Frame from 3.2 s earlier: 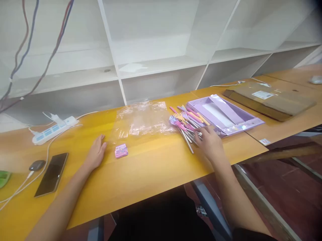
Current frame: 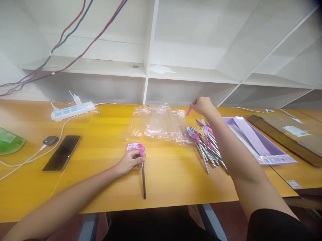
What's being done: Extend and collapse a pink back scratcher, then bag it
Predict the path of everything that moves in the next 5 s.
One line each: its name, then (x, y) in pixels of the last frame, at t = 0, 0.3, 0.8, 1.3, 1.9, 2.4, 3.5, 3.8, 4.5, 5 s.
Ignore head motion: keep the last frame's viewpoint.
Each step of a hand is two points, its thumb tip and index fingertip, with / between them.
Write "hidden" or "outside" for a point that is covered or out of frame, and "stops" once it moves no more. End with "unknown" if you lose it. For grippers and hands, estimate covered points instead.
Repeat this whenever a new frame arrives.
pink claw back scratcher with telescopic metal shaft: (143, 171) (143, 175) (145, 179) (170, 145) (192, 124) (175, 131) (167, 137) (164, 139) (149, 139) (146, 140)
pink handle sleeve: (189, 111) (150, 152) (145, 161) (146, 158) (143, 155) (144, 157) stops
left hand: (146, 159)/(142, 162) (146, 163)/(144, 165) (152, 166)/(146, 167) (149, 159)/(152, 154) (147, 156)/(142, 163) (147, 157)/(141, 165) stops
right hand: (191, 107)/(191, 109) (153, 144)/(154, 146) (148, 159)/(146, 158) (178, 123)/(168, 133) (202, 100)/(200, 108) (181, 107)/(175, 116) (168, 119)/(167, 127) (164, 122)/(163, 131) (148, 132)/(152, 140) (144, 136)/(148, 143)

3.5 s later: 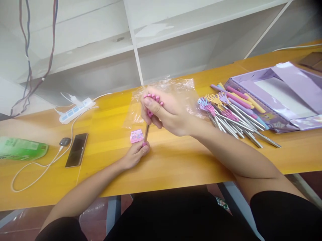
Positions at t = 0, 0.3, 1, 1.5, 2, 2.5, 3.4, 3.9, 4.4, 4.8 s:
pink claw back scratcher with telescopic metal shaft: (148, 125) (145, 127) (140, 127) (139, 129) (138, 130) (138, 131) (141, 127) (149, 135) (154, 126) (152, 122)
pink handle sleeve: (144, 145) (143, 146) (141, 146) (142, 145) (141, 145) (141, 146) (136, 138) (140, 140) (143, 128) (139, 125)
left hand: (148, 146)/(144, 153) (147, 146)/(144, 153) (147, 146)/(143, 154) (147, 146)/(143, 153) (147, 145)/(143, 154) (146, 146)/(143, 154) (139, 139)/(141, 144) (143, 140)/(144, 137) (145, 130)/(146, 129) (141, 126)/(143, 126)
right hand: (142, 100)/(149, 110) (138, 106)/(145, 116) (129, 121)/(139, 129) (128, 126)/(136, 133) (129, 129)/(135, 133) (129, 132)/(136, 135) (137, 126)/(136, 129) (156, 134)/(153, 134) (160, 125)/(162, 126) (162, 122)/(164, 123)

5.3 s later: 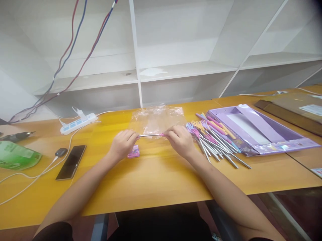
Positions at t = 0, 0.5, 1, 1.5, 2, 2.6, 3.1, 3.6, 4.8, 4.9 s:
pink claw back scratcher with telescopic metal shaft: (150, 135) (153, 126) (154, 121) (161, 115) (160, 114) (156, 115) (156, 115) (153, 117) stops
pink handle sleeve: (136, 137) (126, 129) (119, 125) (101, 119) (98, 118) (94, 118) (95, 119) (100, 119) (106, 122) (106, 122)
left hand: (137, 137)/(137, 138) (128, 128)/(128, 129) (119, 123)/(119, 125) (104, 119)/(104, 120) (104, 118)/(98, 118) (100, 118)/(96, 118) (100, 118)/(97, 118) (106, 119)/(103, 120) (109, 121)/(104, 124) (109, 121)/(103, 124)
right hand: (165, 133)/(166, 137) (177, 125)/(178, 127) (188, 118)/(189, 120) (219, 110)/(219, 112) (219, 111)/(216, 109) (213, 112)/(212, 112) (213, 111)/(212, 112) (202, 114)/(202, 115) (197, 116)/(197, 117) (197, 116)/(198, 117)

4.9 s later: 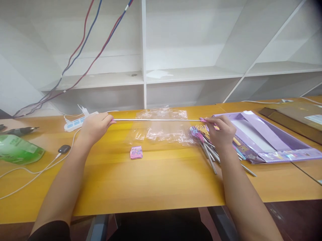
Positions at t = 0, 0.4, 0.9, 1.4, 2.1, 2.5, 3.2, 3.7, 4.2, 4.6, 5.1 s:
pink claw back scratcher with telescopic metal shaft: (158, 120) (159, 120) (159, 127) (157, 134) (155, 146) (156, 146) (155, 146) (155, 145) (157, 142) (158, 132) (160, 125)
pink handle sleeve: (112, 120) (112, 121) (125, 128) (136, 135) (146, 147) (147, 146) (148, 147) (147, 145) (145, 142) (134, 132) (126, 127)
left hand: (115, 120)/(109, 123) (114, 120)/(112, 121) (128, 129)/(125, 129) (138, 135)/(133, 137) (149, 149)/(143, 150) (149, 149)/(144, 149) (149, 149)/(145, 150) (146, 146)/(145, 147) (146, 142)/(143, 143) (136, 132)/(134, 133) (127, 126)/(126, 127)
right hand: (204, 120)/(204, 121) (204, 121)/(204, 121) (191, 127)/(190, 127) (180, 133)/(177, 133) (164, 146)/(162, 147) (162, 147)/(161, 146) (163, 147)/(160, 146) (162, 145)/(162, 145) (167, 142)/(166, 142) (180, 133)/(180, 133) (194, 126)/(193, 125)

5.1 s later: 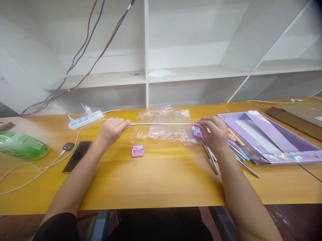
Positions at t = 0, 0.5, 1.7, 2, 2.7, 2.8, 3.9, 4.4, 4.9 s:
pink claw back scratcher with telescopic metal shaft: (162, 124) (163, 122) (171, 114) (206, 87) (176, 112) (176, 112) (171, 114) (167, 114) (171, 119)
pink handle sleeve: (128, 125) (126, 123) (99, 115) (76, 114) (105, 115) (105, 114) (101, 113) (96, 112) (101, 121)
left hand: (129, 125)/(128, 125) (127, 124)/(126, 124) (100, 114)/(100, 114) (82, 111)/(83, 110) (108, 116)/(108, 116) (108, 116)/(108, 116) (105, 115)/(107, 113) (100, 112)/(103, 109) (106, 123)/(104, 123)
right hand: (196, 125)/(195, 124) (202, 122)/(199, 122) (240, 114)/(238, 113) (266, 113)/(267, 114) (240, 114)/(240, 118) (240, 114)/(240, 117) (234, 116)/(234, 115) (233, 116)/(231, 116) (235, 116)/(235, 116)

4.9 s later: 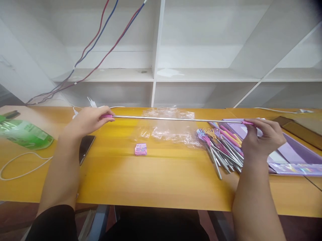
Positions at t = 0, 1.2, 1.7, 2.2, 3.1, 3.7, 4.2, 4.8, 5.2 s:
pink claw back scratcher with telescopic metal shaft: (179, 119) (170, 126) (165, 135) (165, 138) (161, 148) (164, 145) (178, 139) (163, 145) (168, 149)
pink handle sleeve: (108, 116) (123, 126) (144, 136) (149, 140) (152, 149) (152, 147) (164, 154) (158, 167) (158, 168)
left hand: (112, 118)/(110, 118) (126, 127)/(125, 125) (144, 137)/(143, 135) (147, 140)/(145, 138) (155, 149)/(151, 148) (156, 150)/(155, 148) (164, 160)/(160, 165) (165, 164)/(159, 165) (165, 168)/(159, 168)
right hand: (245, 121)/(245, 122) (216, 126)/(214, 125) (189, 134)/(184, 133) (185, 137)/(179, 136) (169, 148)/(165, 148) (170, 145)/(168, 145) (182, 132)/(183, 133) (176, 135)/(173, 138) (170, 133)/(173, 127)

